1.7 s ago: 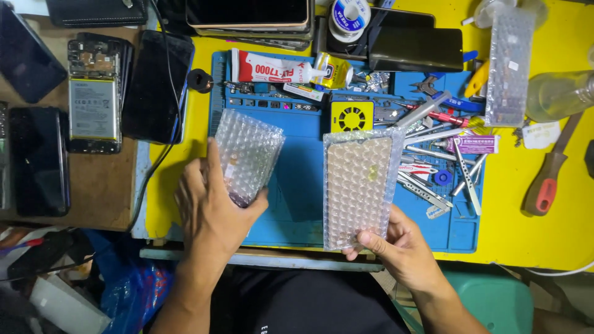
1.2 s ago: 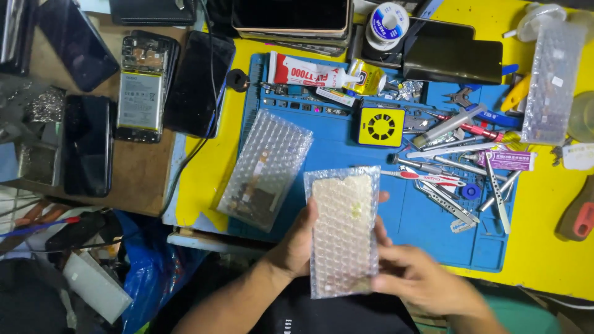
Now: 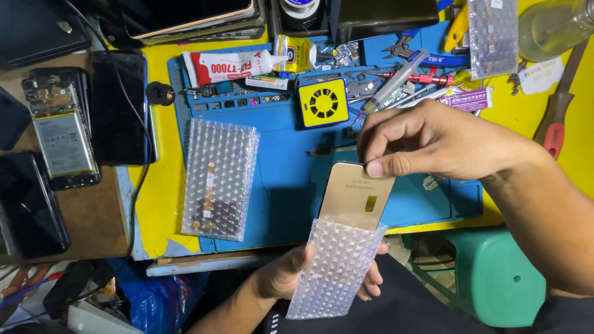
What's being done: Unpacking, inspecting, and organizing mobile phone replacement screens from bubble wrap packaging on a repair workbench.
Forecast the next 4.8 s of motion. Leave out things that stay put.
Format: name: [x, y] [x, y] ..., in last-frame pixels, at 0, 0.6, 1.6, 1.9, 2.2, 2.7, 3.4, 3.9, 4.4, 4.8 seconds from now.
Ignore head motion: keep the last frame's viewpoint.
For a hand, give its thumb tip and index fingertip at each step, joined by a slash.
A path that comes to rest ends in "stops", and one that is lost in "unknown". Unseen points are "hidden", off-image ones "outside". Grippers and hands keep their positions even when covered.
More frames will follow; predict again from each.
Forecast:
bubble-wrapped screen with orange flex cable: [220, 180] [220, 180] [220, 180] [220, 180] [216, 138] hidden hidden hidden hidden hidden
bubble wrap sleeve holding gold-backed screen: [334, 270] [336, 277] [303, 261] [211, 194] [220, 203] [224, 228] [212, 179] [210, 171] [215, 167] [215, 165]
left hand: [308, 247]/[383, 247] [311, 262]/[385, 254] [295, 265]/[311, 251] [212, 191]/[179, 166] [225, 191]/[194, 174] [217, 223]/[199, 202] [215, 187]/[197, 174] [215, 183]/[195, 169] [221, 178]/[196, 161] [220, 176]/[191, 162]
right hand: [373, 177]/[369, 181] [376, 185]/[372, 190] [361, 205]/[337, 202] [286, 211]/[274, 172] [256, 214]/[256, 159] [262, 222]/[251, 184] outside outside outside outside

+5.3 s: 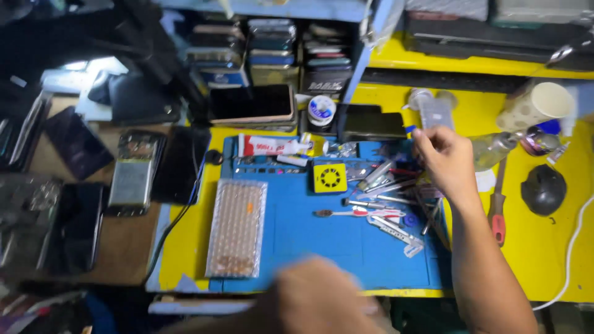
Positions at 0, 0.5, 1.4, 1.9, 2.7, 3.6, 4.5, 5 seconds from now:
bubble wrap sleeve marked Sam A51: hidden hidden [438, 84] [353, 195] [333, 203] [335, 262] [333, 259] [341, 252]
left hand: [345, 232]/[320, 224] outside [348, 287]/[314, 294] [339, 229]/[347, 211] [312, 209]/[315, 224] [323, 261]/[318, 234] [328, 288]/[316, 256] [343, 261]/[341, 248]
right hand: [410, 113]/[408, 119] [408, 19]/[400, 34] [463, 124]/[464, 135] [400, 230]/[398, 226] [346, 257]/[342, 252] [435, 210]/[437, 205] [398, 174]/[401, 171] [403, 216]/[400, 221]

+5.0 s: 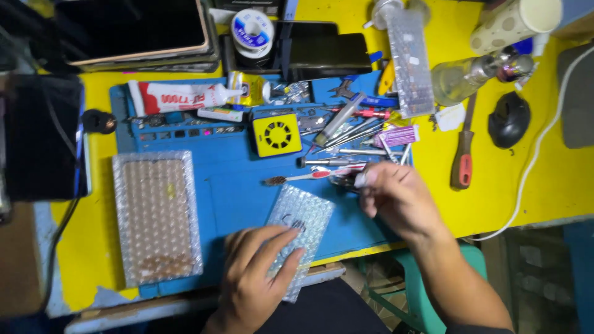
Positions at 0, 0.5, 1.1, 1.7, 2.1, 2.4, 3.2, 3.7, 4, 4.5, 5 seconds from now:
bubble wrap sleeve marked Sam A51: [297, 237] [297, 236] [291, 241] [284, 232] [290, 221] [294, 214] [302, 225] [293, 222] stops
small white cotton wad: [361, 180] [321, 230] [518, 83] [501, 62] [509, 61] hidden hidden [306, 221] [295, 244] [299, 221] [303, 197]
left hand: [301, 246]/[297, 230] [317, 229]/[314, 223] [283, 266]/[283, 247] [283, 266]/[288, 240] [353, 238]/[363, 220] [300, 249]/[306, 230] [277, 280]/[283, 244] [273, 266]/[276, 262] [269, 266]/[274, 267] stops
right hand: [369, 178]/[364, 184] [327, 231]/[319, 233] [516, 87]/[511, 88] [499, 70]/[503, 65] [514, 68]/[513, 64] [521, 74]/[519, 68] [455, 126]/[455, 130] [313, 238]/[306, 218] [307, 262]/[296, 238] [313, 247]/[305, 228] [309, 223]/[302, 229]

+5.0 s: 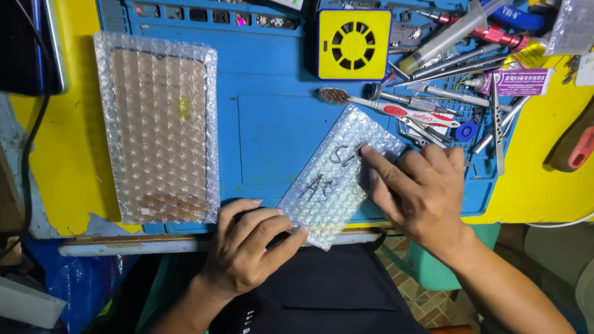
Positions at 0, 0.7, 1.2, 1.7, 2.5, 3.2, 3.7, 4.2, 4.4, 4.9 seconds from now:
bubble wrap sleeve marked Sam A51: [339, 176] [335, 178] [337, 175] [334, 178] [335, 181] [336, 180] [340, 185] [352, 201] [355, 202] [351, 195]
small white cotton wad: [362, 148] [324, 181] [296, 204] hidden hidden [356, 125] hidden hidden hidden hidden
left hand: [300, 226]/[306, 230] [292, 230]/[306, 234] [291, 232]/[304, 234] [294, 230]/[305, 234] [296, 232]/[304, 235] [295, 232]/[306, 234] [294, 231]/[310, 234] [300, 258]/[305, 260] [296, 251]/[306, 256] [333, 243]/[319, 215]
right hand: [364, 186]/[349, 188] [352, 189]/[344, 159] [330, 202]/[319, 196] [335, 195]/[317, 171] [320, 198]/[308, 170] [354, 168]/[346, 162] [422, 139]/[417, 120] [512, 94]/[508, 86] [496, 82]/[496, 77] [502, 76]/[506, 73]

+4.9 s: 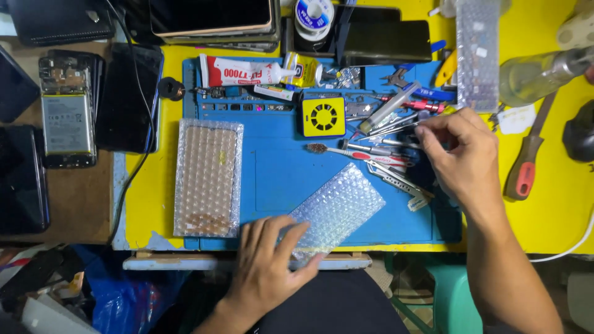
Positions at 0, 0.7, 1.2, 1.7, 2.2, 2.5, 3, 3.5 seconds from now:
bubble wrap sleeve marked Sam A51: [329, 213] [328, 209] [286, 242] [282, 245] [267, 261] [258, 250] [278, 241] [277, 236]
left hand: [319, 253]/[305, 227] [356, 234]/[347, 173] [283, 230]/[319, 194] [280, 233]/[316, 196] [248, 256]/[299, 207] [231, 228]/[299, 207] [261, 222]/[310, 197] [263, 220]/[308, 186]
right hand: [422, 129]/[425, 126] [438, 124]/[466, 146] [542, 62]/[557, 101] [430, 70]/[448, 67] [399, 61]/[399, 8] [408, 48]/[414, 18] outside/[589, 104] [495, 133]/[492, 151]

